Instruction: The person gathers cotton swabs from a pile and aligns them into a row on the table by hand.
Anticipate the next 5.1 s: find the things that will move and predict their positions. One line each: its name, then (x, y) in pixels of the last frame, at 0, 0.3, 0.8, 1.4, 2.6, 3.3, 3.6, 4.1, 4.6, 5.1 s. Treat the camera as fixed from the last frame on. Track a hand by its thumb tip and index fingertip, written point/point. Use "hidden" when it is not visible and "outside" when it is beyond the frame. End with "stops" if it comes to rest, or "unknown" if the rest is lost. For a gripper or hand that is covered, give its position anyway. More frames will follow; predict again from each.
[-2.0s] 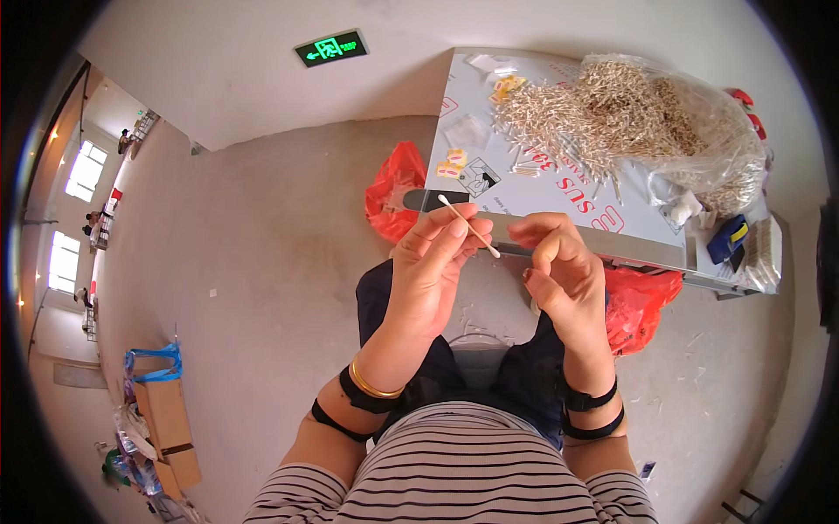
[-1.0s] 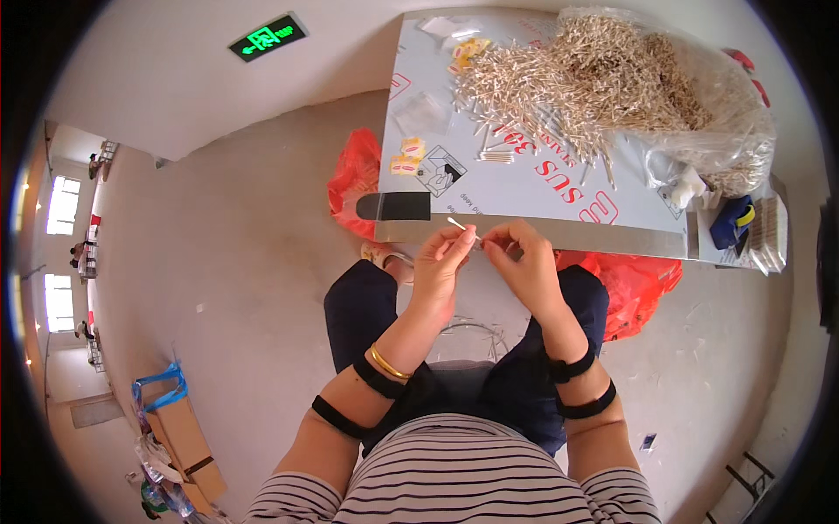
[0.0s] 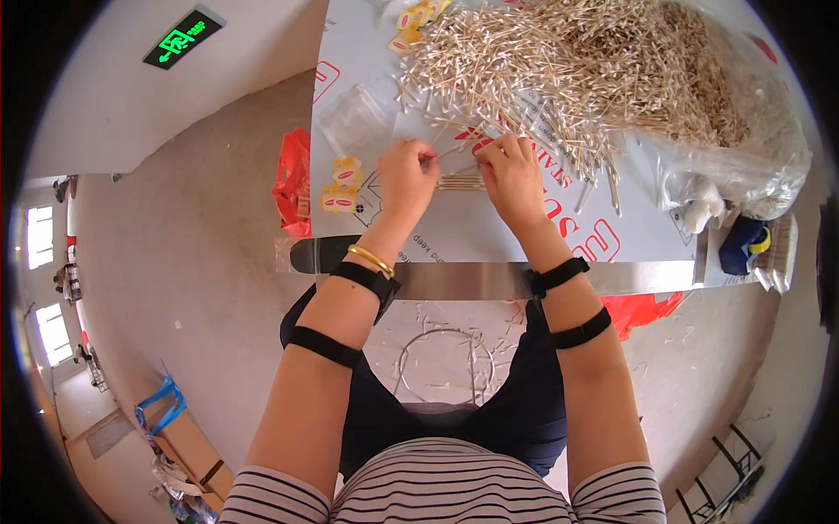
wooden cotton swab: hidden hidden hidden hidden hidden (457, 184) (502, 247) hidden hidden hidden
left hand: (434, 160)/(430, 157) (445, 166)/(443, 162) (458, 178)/(455, 165) (433, 137)/(443, 127) (427, 160)/(419, 159) (444, 199)/(437, 195) (491, 251)/(486, 243) (448, 199)/(447, 184) (419, 175)/(425, 158) (424, 182)/(426, 157)
right hand: (485, 166)/(482, 158) (478, 167)/(478, 159) (508, 153)/(512, 148) (491, 149)/(484, 139) (481, 168)/(491, 169) (482, 203)/(484, 195) (514, 234)/(507, 237) (622, 262)/(625, 249) (568, 212)/(565, 209) (489, 179)/(485, 172)

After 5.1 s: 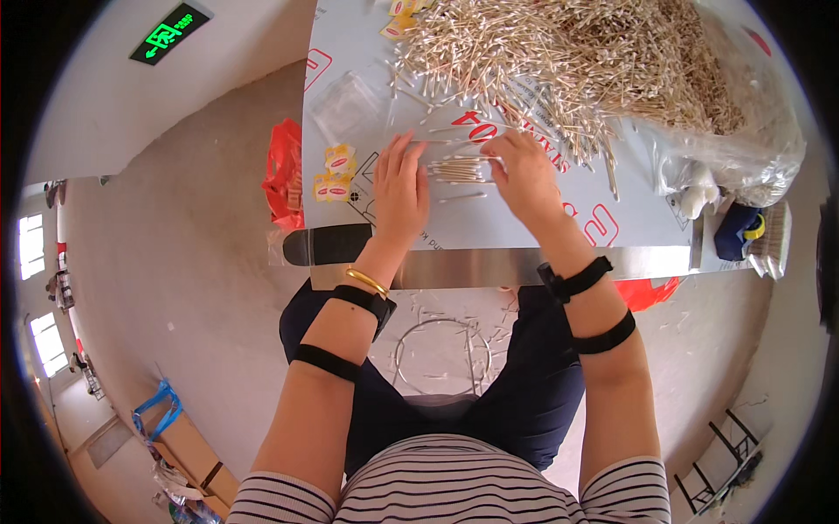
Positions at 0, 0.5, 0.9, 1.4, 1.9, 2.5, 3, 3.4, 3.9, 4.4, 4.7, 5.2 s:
left hand: (422, 168)/(424, 143) (462, 156)/(463, 138) (457, 145)/(456, 139) (451, 149)/(453, 144) (417, 148)/(416, 143) (445, 137)/(455, 134) (458, 169)/(452, 137) (457, 173)/(427, 130) unknown
right hand: (488, 165)/(484, 158) (500, 149)/(502, 143) (502, 148)/(504, 141) (502, 140)/(502, 136) (495, 147)/(494, 143) (518, 165)/(512, 159) (510, 192)/(506, 161) (497, 163)/(489, 137) (484, 148)/(473, 124) (496, 152)/(479, 128) (515, 168)/(502, 144) (488, 191)/(498, 155)

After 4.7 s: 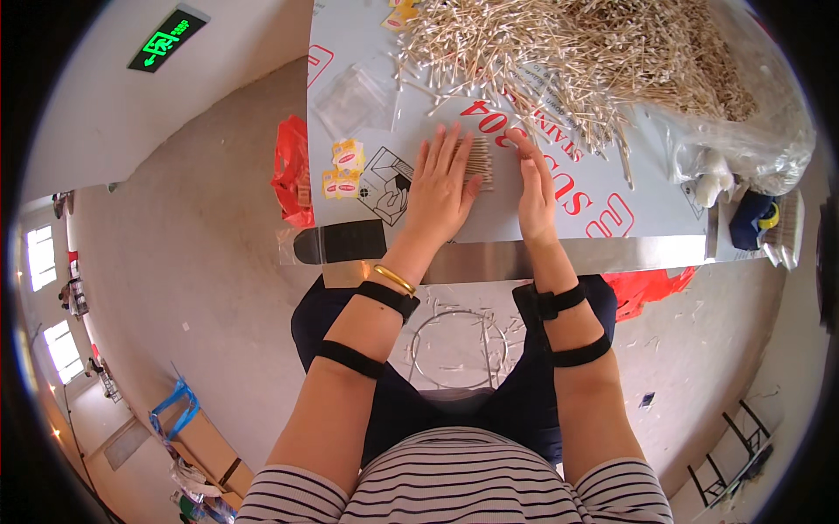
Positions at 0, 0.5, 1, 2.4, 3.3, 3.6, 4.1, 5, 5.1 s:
right hand: (525, 157)/(510, 133) (498, 182)/(507, 144) (467, 195)/(496, 143) (459, 196)/(492, 143) (475, 191)/(494, 148) (489, 190)/(495, 157) (499, 158)/(499, 155) stops

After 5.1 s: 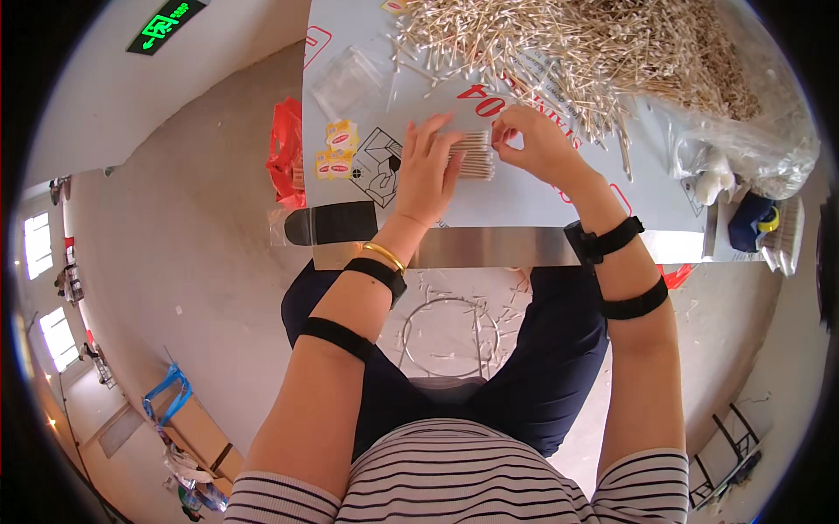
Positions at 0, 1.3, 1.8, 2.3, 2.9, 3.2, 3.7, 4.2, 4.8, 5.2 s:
wooden cotton swab: hidden (476, 463) (479, 479) (466, 312) (462, 186) (462, 183) hidden hidden hidden hidden
left hand: (465, 155)/(466, 130) (455, 464)/(492, 435) (443, 488)/(468, 458) (445, 316)/(446, 302) (451, 193)/(454, 184) (452, 183)/(433, 134) (462, 183)/(446, 133) (463, 183)/(457, 135) unknown
right hand: (499, 148)/(499, 140) (510, 457)/(505, 455) (539, 485)/(529, 476) (527, 312)/(519, 296) (530, 214)/(519, 214) (509, 203)/(510, 188) (474, 195)/(505, 149) (478, 193)/(503, 148) (501, 163)/(502, 153) (498, 157)/(500, 153)

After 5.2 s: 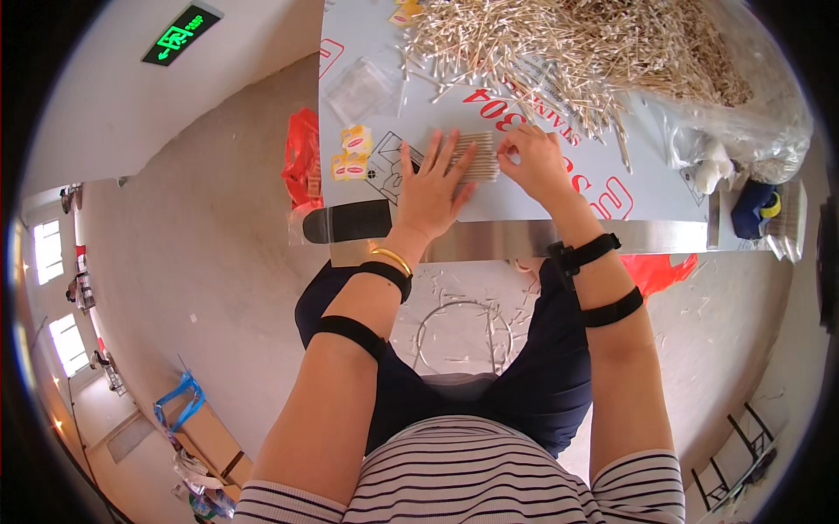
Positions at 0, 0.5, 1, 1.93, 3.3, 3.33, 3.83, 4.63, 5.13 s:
right hand: (503, 157)/(505, 153) (504, 161)/(506, 156) (499, 177)/(506, 146) (483, 184)/(511, 134) unknown

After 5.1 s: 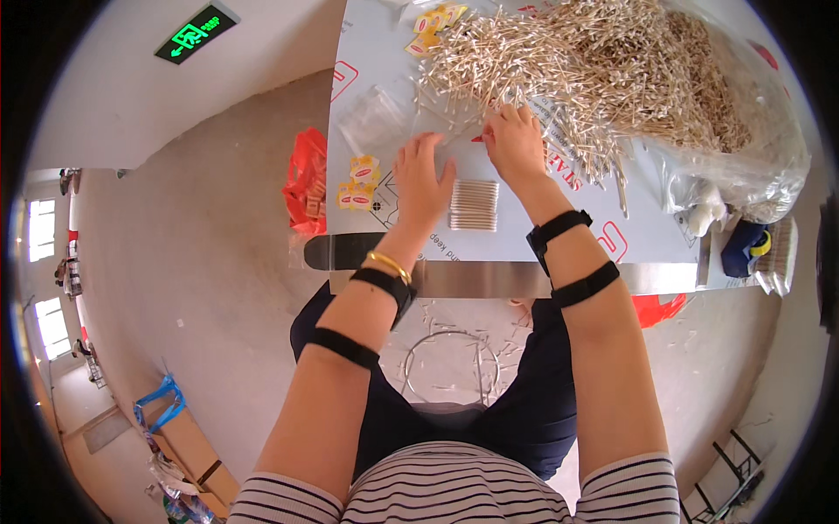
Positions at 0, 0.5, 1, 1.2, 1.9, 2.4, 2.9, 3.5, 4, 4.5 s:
left hand: (456, 162)/(443, 134) (460, 163)/(458, 162) (450, 163)/(447, 146) (453, 165)/(447, 146) (460, 169)/(449, 146) (460, 170)/(450, 147) (461, 169)/(451, 145) stops
right hand: (488, 134)/(490, 131) (486, 174)/(488, 167) (528, 150)/(533, 136) (539, 144)/(543, 138) (508, 130)/(510, 129) (518, 149)/(524, 145) (602, 218)/(605, 217) (616, 252)/(619, 248) (560, 150)/(562, 144) (496, 155)/(500, 150)

